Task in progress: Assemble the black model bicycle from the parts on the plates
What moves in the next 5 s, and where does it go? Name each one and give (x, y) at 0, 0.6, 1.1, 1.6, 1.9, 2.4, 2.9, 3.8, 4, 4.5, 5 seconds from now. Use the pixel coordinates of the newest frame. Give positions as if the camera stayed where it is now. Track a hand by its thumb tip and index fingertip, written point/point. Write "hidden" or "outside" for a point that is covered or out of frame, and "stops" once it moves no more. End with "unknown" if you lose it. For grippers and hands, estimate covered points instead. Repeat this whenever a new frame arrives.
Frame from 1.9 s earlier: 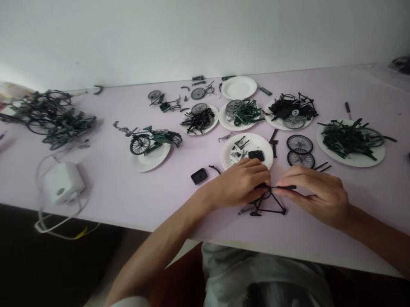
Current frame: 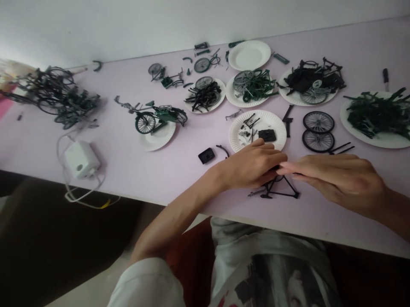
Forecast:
black model bicycle frame: (276, 184) (277, 184) (277, 184) (276, 185) (276, 185) (275, 186) (275, 185) (275, 185) (276, 177) (279, 168) (292, 175)
small black-handled screwdriver: hidden (294, 171) (295, 174) (295, 176) (295, 177) (297, 176) (298, 175) (310, 159) (312, 156) (324, 143) (329, 146)
left hand: (281, 169)/(276, 173) (280, 170)/(275, 173) (282, 171)/(278, 173) (281, 170)/(277, 174) (284, 171)/(278, 173) (279, 170)/(277, 175) (283, 173)/(277, 174) (281, 173)/(280, 172) (278, 166)/(279, 166) (277, 156)/(279, 155) (287, 168)/(292, 168)
right hand: (297, 177)/(282, 166) (302, 174)/(285, 157) (291, 173)/(286, 163) (294, 176)/(282, 174) (285, 180)/(284, 176) (297, 181)/(278, 174) (285, 177)/(283, 171) (295, 177)/(292, 182) (302, 158)/(300, 163) (293, 154)/(324, 155) (300, 153)/(327, 158)

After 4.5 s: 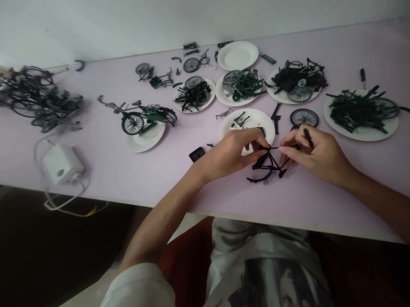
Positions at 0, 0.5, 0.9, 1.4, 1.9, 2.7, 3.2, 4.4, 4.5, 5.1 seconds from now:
black model bicycle frame: (268, 163) (279, 168) (285, 172) (283, 167) (282, 172) (283, 176) (282, 176) (281, 158) (282, 158) (279, 160)
small black-handled screwdriver: (307, 137) (312, 140) (328, 136) (324, 140) (314, 151) (306, 156) (313, 156) (304, 144) (304, 143) hidden
left hand: (265, 152)/(266, 150) (273, 162)/(278, 162) (284, 156)/(284, 162) (285, 154)/(281, 160) (283, 161)/(289, 166) (283, 163)/(285, 168) (283, 164)/(285, 167) (273, 149)/(278, 136) (274, 154)/(279, 137) (274, 148)/(278, 139)
right hand: (280, 149)/(309, 149) (286, 147)/(311, 151) (331, 121)/(313, 143) (305, 146)/(313, 146) (300, 154)/(302, 156) (294, 164)/(287, 164) (295, 154)/(299, 165) (286, 143)/(292, 159) (286, 142)/(291, 159) (281, 157)/(279, 160)

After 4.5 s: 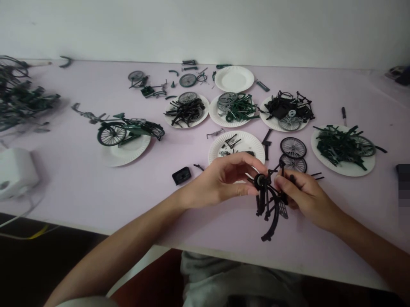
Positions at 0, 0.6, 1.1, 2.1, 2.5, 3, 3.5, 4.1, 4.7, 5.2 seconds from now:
black model bicycle frame: (270, 195) (267, 197) (269, 194) (266, 195) (264, 195) (264, 192) (264, 194) (264, 196) (276, 204) (271, 188)
small black-handled screwdriver: (292, 179) hidden hidden hidden hidden hidden (292, 188) (293, 187) (304, 195) (317, 203)
left hand: (261, 194)/(267, 175) (262, 186)/(266, 175) (258, 181)/(268, 170) (260, 172)/(262, 175) (257, 179)/(261, 168) (257, 173)/(253, 166) (258, 175)/(256, 167) (254, 176)/(255, 169) (272, 222)/(262, 214) (263, 199)/(264, 198)
right hand: (274, 176)/(279, 193) (268, 193)/(267, 191) (274, 191)/(272, 192) (268, 194)/(267, 194) (264, 197)/(262, 196) (265, 190)/(265, 193) (264, 196)/(263, 196) (265, 192)/(263, 194) unknown

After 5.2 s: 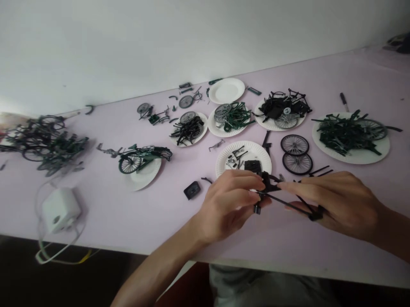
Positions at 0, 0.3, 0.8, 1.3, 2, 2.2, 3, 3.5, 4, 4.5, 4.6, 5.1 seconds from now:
black model bicycle frame: (270, 191) (268, 186) (271, 192) (275, 177) (281, 187) (277, 184) (278, 185) (278, 189) (279, 190) (282, 189) stops
small black-handled screwdriver: (319, 200) (328, 205) hidden hidden hidden (304, 194) (309, 189) (309, 184) (310, 178) hidden hidden hidden
left hand: (262, 203)/(260, 203) (260, 198)/(256, 204) (270, 207)/(265, 214) (277, 215)/(283, 211) (279, 215)/(286, 214) (272, 197)/(266, 185) (268, 194)/(270, 190) (275, 198)/(274, 194) (262, 190)/(268, 189) (255, 187)/(264, 181) (254, 187)/(266, 180) (276, 204)/(274, 185)
right hand: (289, 201)/(280, 189) (297, 215)/(285, 190) (285, 200)/(274, 187) (288, 191)/(285, 172) (279, 206)/(278, 200) (283, 199)/(276, 197) (280, 197)/(283, 188) (278, 194)/(283, 193) (287, 180)/(285, 183) (291, 194)/(287, 181) stops

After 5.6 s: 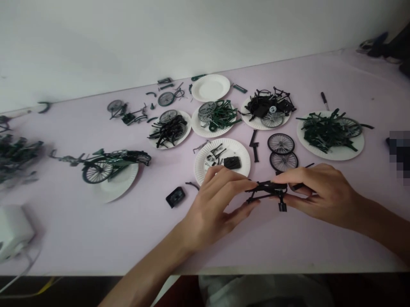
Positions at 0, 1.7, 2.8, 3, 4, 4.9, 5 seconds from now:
black model bicycle frame: (268, 191) (202, 141) (181, 148) (195, 160) (249, 203) stops
small black-handled screwdriver: (299, 186) hidden (241, 149) (244, 152) (285, 197) (282, 211) (281, 211)
left hand: (258, 201)/(258, 188) (194, 149)/(192, 147) (178, 156)/(172, 151) (193, 164)/(188, 164) (238, 210)/(240, 210) stops

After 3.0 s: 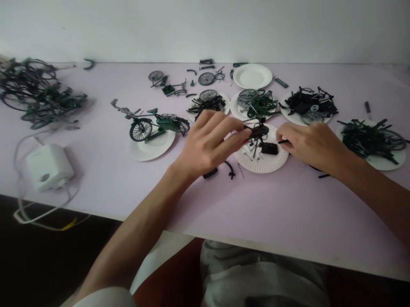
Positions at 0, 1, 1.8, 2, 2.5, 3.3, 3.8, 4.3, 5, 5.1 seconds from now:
black model bicycle frame: (256, 133) (293, 186) (292, 186) (292, 186) (293, 182) (293, 178) (292, 176) (290, 175) (297, 180) (299, 181)
small black-handled screwdriver: (284, 142) (337, 185) (332, 197) (331, 197) (335, 199) (334, 192) (334, 193) (328, 196) (340, 156) (339, 157)
left hand: (250, 137)/(250, 136) (283, 189)/(281, 190) (283, 188)/(279, 191) (283, 188)/(279, 190) (282, 180)/(281, 182) (282, 179)/(283, 178) (280, 178)/(282, 179) (281, 179)/(283, 181) (286, 187)/(287, 184) (286, 188)/(291, 188)
right hand: (285, 139)/(283, 142) (310, 187)/(305, 182) (310, 192)/(300, 188) (310, 192)/(300, 189) (305, 195)/(303, 183) (304, 190)/(303, 176) (307, 187)/(302, 173) (307, 186)/(300, 181) (321, 173)/(320, 159) (341, 158)/(325, 152)

